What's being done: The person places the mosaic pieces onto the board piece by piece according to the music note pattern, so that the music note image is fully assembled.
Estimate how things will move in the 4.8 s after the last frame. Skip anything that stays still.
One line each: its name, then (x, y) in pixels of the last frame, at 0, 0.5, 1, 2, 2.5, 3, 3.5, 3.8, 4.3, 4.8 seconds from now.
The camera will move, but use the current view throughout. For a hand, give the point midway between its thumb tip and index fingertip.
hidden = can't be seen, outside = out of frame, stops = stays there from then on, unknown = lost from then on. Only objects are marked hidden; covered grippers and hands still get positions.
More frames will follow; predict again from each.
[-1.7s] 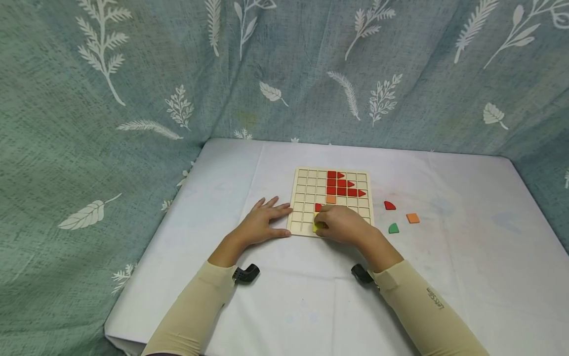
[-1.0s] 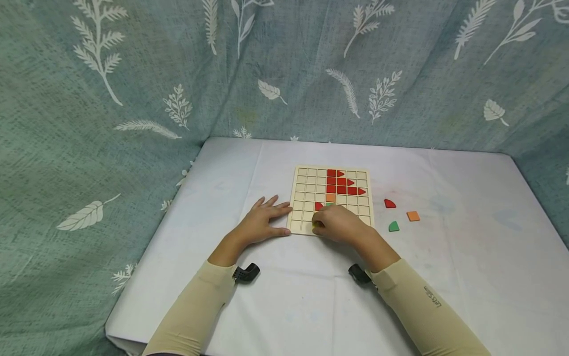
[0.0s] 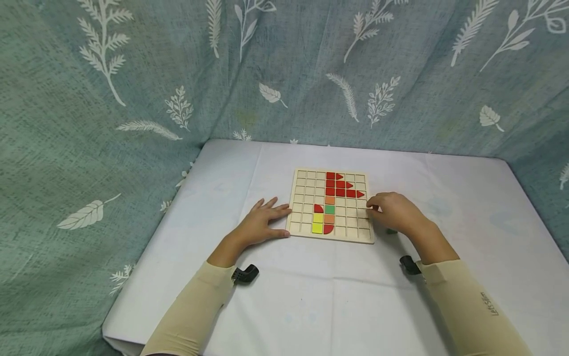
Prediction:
red quarter-circle tile: (388, 206) (388, 206) (388, 204) (387, 207) (389, 207) (385, 208) (376, 207) (370, 207) (357, 206) (341, 206)
right hand: (356, 211) (372, 210) (373, 209) (375, 210) (379, 210) (375, 209) (364, 208) (358, 208) (346, 208) (330, 208)

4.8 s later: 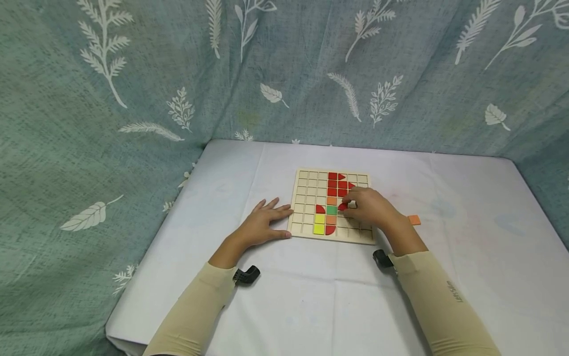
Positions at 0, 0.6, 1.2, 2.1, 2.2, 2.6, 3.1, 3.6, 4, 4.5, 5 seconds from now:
red quarter-circle tile: (343, 207) (321, 208) (315, 208) (310, 209) stops
right hand: (332, 209) (311, 210) (305, 210) (299, 210) (299, 210) (299, 209) (298, 211) (298, 210) (302, 207) (317, 206) (341, 206)

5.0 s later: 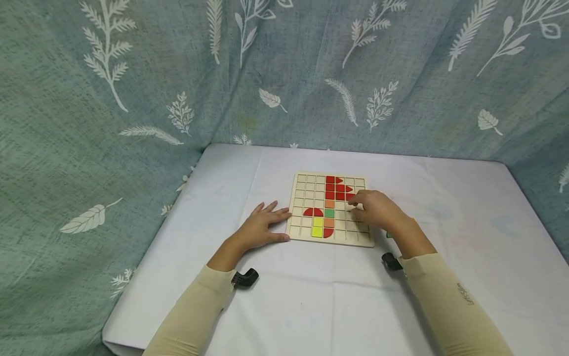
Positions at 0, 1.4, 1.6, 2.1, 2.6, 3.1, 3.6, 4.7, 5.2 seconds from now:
orange square tile: hidden (410, 222) (411, 223) (410, 222) (407, 222) (395, 216) (382, 215) (351, 215) (334, 218)
right hand: (339, 209) (399, 221) (400, 224) (397, 223) (394, 223) (383, 217) (369, 217) (339, 217) (323, 219)

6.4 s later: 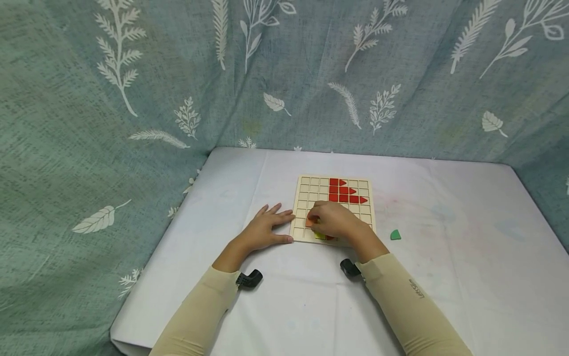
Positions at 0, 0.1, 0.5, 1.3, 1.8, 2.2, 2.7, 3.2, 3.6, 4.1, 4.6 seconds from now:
green quarter-circle tile: (396, 235) (396, 235) (396, 235) (396, 235) (396, 235) (396, 235) (396, 235) (397, 235) (396, 233) (393, 234) (381, 231)
right hand: (298, 223) (298, 223) (298, 224) (306, 222) (331, 224) (351, 227) (382, 231) (384, 236) (382, 235) (381, 235) (369, 232)

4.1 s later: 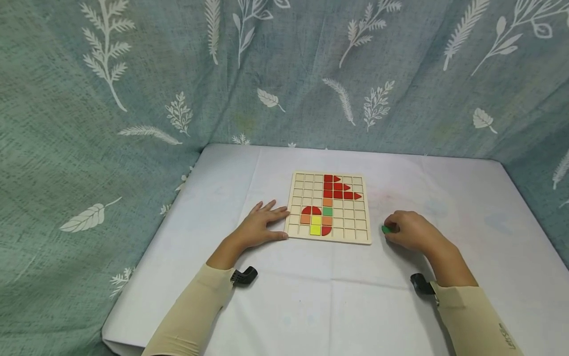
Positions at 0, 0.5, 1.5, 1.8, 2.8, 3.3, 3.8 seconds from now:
green quarter-circle tile: (387, 229) (374, 227) (336, 224) (329, 224) (312, 224) (307, 227) (305, 227)
right hand: (374, 231) (363, 228) (324, 226) (316, 227) (301, 227) (293, 228) (292, 230)

